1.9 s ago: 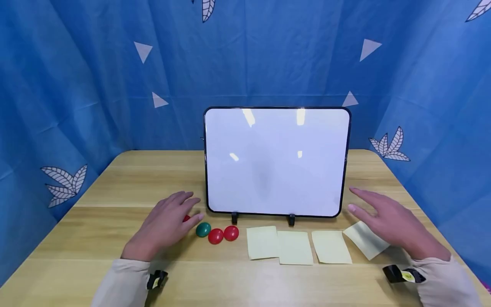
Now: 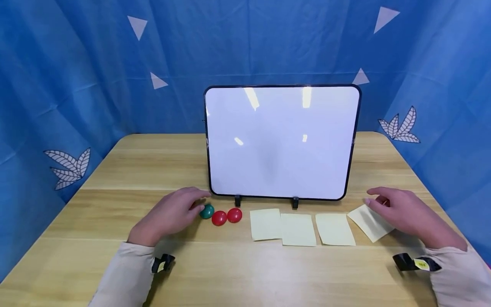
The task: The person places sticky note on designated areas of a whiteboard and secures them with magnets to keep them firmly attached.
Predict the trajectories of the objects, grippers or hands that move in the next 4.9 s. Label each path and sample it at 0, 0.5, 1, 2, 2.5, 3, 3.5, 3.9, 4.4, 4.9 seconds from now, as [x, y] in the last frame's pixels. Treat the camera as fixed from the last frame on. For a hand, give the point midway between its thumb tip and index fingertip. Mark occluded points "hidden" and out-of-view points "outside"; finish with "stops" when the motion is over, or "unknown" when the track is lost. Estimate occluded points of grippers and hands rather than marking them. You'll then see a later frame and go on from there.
pale yellow sticky note: [371, 222] [371, 222] [371, 222] [370, 220] [367, 215] [364, 208] [365, 200] [364, 197] stops
left hand: [205, 205] [197, 203] [187, 204] [188, 205] [185, 206] [185, 206] [186, 208] [186, 208] [187, 210] [186, 205]
right hand: [363, 198] [366, 199] [366, 205] [366, 206] [367, 201] [367, 194] [373, 187] [375, 184] stops

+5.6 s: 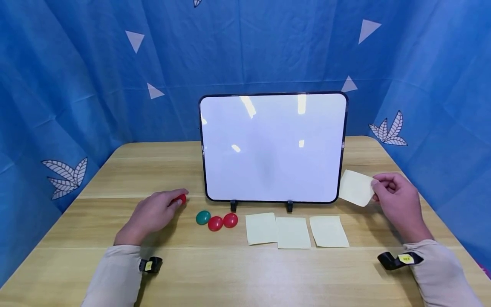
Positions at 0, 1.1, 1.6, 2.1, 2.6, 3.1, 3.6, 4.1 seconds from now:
red round magnet: [180, 199] [183, 196] [186, 195] [191, 191] [203, 188] [218, 182] [222, 183] [226, 177]
pale yellow sticky note: [357, 188] [361, 183] [360, 179] [343, 178] [336, 171] [330, 167] [327, 159] [325, 155]
left hand: [180, 199] [180, 197] [186, 193] [192, 193] [203, 189] [218, 183] [221, 185] [226, 178]
right hand: [370, 181] [379, 179] [379, 174] [358, 168] [349, 161] [342, 155] [339, 147] [338, 143]

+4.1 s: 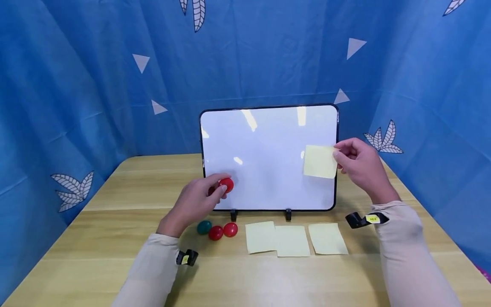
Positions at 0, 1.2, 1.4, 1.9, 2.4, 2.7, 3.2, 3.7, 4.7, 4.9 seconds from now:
red round magnet: [226, 185] [262, 173] [266, 172] [278, 165] [290, 156] [300, 154] [309, 151] [316, 143] [322, 142] [322, 142]
left hand: [226, 186] [262, 172] [267, 171] [279, 164] [290, 154] [299, 153] [310, 149] [316, 142] [321, 141] [321, 141]

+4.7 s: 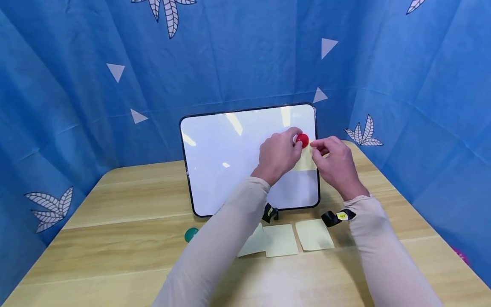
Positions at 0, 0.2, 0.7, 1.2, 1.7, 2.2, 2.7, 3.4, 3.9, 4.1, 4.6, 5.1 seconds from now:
left hand: [300, 140] [300, 140] [299, 140] [287, 149] [270, 171] [252, 183] [238, 195] [219, 207] [208, 213] [205, 215] [194, 214] [187, 222]
right hand: [311, 148] [311, 148] [311, 148] [311, 150] [311, 160] [307, 179] [310, 194] [311, 209] [313, 213] [314, 216] [315, 217] [312, 220]

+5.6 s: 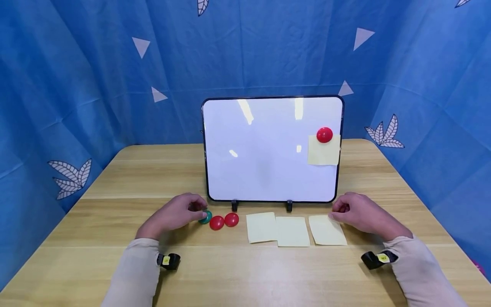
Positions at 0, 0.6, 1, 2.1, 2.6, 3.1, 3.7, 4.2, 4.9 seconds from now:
pale yellow sticky note: [327, 230] [327, 229] [327, 230] [325, 226] [326, 223] [326, 219] stops

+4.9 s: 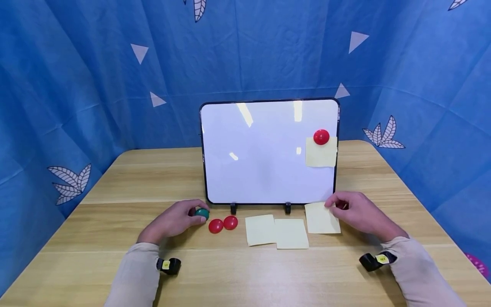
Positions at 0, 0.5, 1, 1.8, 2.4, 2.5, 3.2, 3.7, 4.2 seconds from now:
green round magnet: [202, 214] [203, 206] [203, 201] [207, 200] [216, 192] [218, 192] [218, 191] [224, 192] [229, 191]
pale yellow sticky note: [322, 218] [321, 216] [320, 212] [319, 209] [317, 198] [316, 197] [301, 181] [298, 170] [292, 163]
left hand: [204, 217] [206, 210] [205, 203] [208, 201] [217, 194] [219, 193] [221, 193] [227, 195] [233, 194]
right hand: [328, 209] [327, 208] [327, 204] [324, 201] [321, 191] [320, 189] [307, 172] [305, 160] [301, 156]

